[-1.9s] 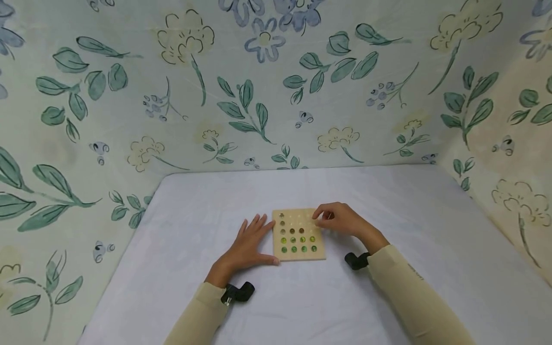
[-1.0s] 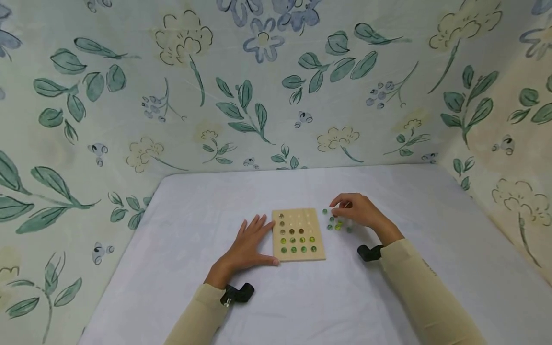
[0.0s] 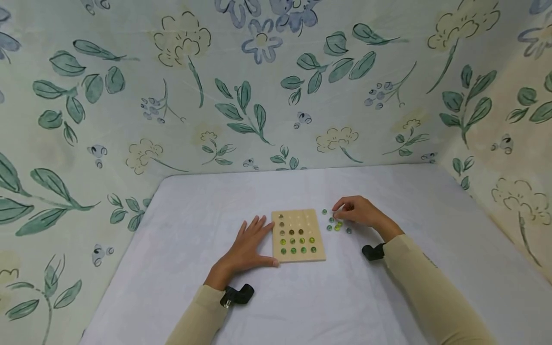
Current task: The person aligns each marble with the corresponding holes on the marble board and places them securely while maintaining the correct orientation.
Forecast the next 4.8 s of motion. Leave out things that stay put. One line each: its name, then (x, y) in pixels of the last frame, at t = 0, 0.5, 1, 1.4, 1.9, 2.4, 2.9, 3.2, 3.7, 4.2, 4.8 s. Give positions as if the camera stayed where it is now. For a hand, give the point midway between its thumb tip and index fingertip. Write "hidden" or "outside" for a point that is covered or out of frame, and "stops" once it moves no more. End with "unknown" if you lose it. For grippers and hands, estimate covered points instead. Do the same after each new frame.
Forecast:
dark amber marble: (335, 218) (335, 218) (335, 218) (335, 217) (333, 215) (326, 218) (322, 222) (316, 225) (311, 230) stops
right hand: (339, 214) (340, 217) (340, 216) (340, 215) (337, 215) (330, 219) (326, 225) (321, 227) (316, 232) stops

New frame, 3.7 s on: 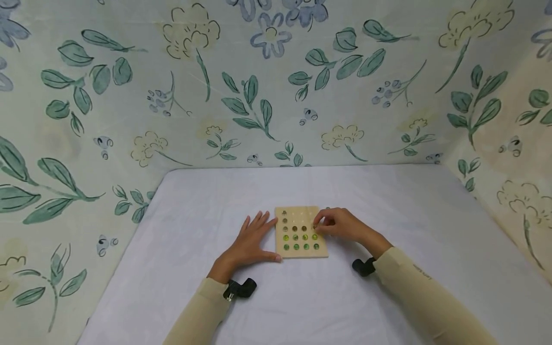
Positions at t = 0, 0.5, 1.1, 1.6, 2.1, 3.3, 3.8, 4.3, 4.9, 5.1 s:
right hand: (320, 230) (318, 230) (319, 230) (325, 229) (333, 227) (340, 227) (340, 229) (339, 229) (336, 225) (333, 221)

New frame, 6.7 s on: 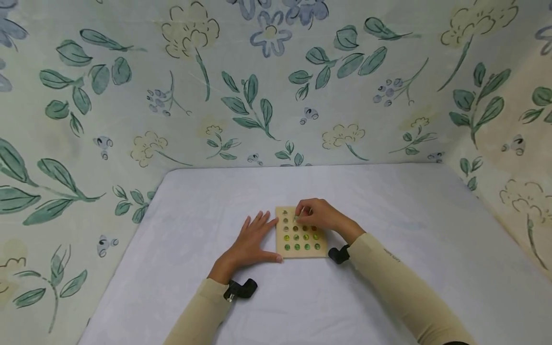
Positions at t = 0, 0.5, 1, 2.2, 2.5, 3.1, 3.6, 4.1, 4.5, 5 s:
right hand: (301, 220) (300, 221) (298, 221) (315, 213) (322, 210) (333, 213) (339, 215) stops

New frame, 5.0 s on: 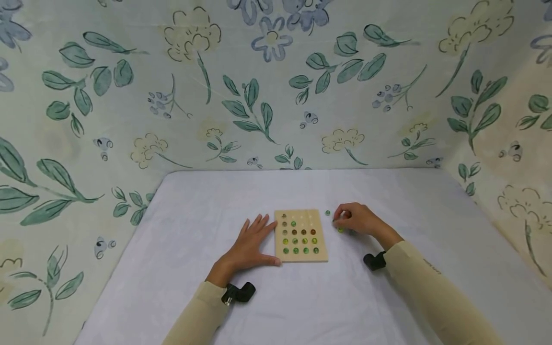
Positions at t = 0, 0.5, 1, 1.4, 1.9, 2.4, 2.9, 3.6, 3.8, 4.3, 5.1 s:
green glass marble: (335, 222) (334, 222) (334, 219) (328, 217) (317, 218) (309, 218) (303, 220) stops
right hand: (339, 222) (339, 221) (339, 220) (333, 219) (322, 219) (313, 220) (307, 222) (307, 223) (307, 224) (306, 222) (318, 214)

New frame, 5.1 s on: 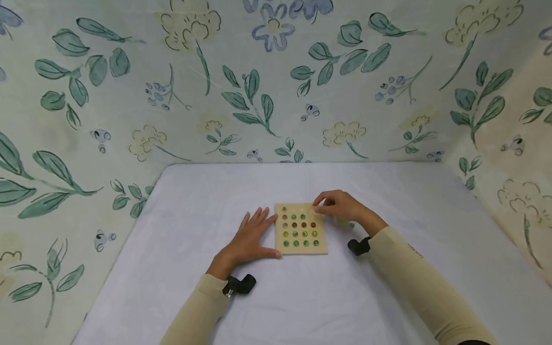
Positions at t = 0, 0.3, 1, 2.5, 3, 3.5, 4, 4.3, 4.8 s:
green glass marble: hidden hidden hidden (329, 208) (329, 208) (327, 206) (323, 209) (320, 211) (315, 214)
right hand: (319, 209) (324, 207) (330, 204) (335, 210) (335, 208) (333, 207) (328, 210) (325, 213) (319, 216)

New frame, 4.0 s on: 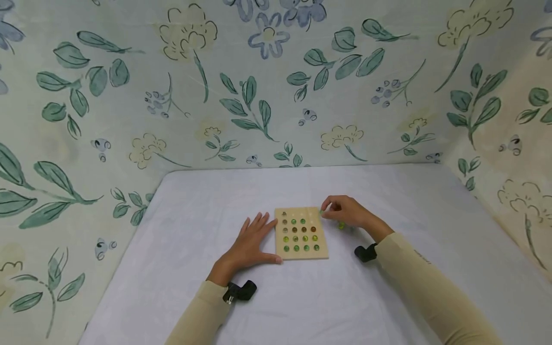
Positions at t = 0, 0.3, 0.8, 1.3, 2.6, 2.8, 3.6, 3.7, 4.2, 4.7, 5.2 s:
green glass marble: (322, 213) (319, 214) (314, 218) stops
yellow-green glass marble: (342, 224) (342, 224) (342, 224) (342, 224) (342, 224) (342, 224) (342, 224) (342, 224) (342, 226) (340, 222) (325, 212)
right hand: (327, 214) (324, 216) (318, 219) (316, 222) (332, 219) (337, 220) (345, 220) (346, 221) (348, 224) (346, 222) (331, 213)

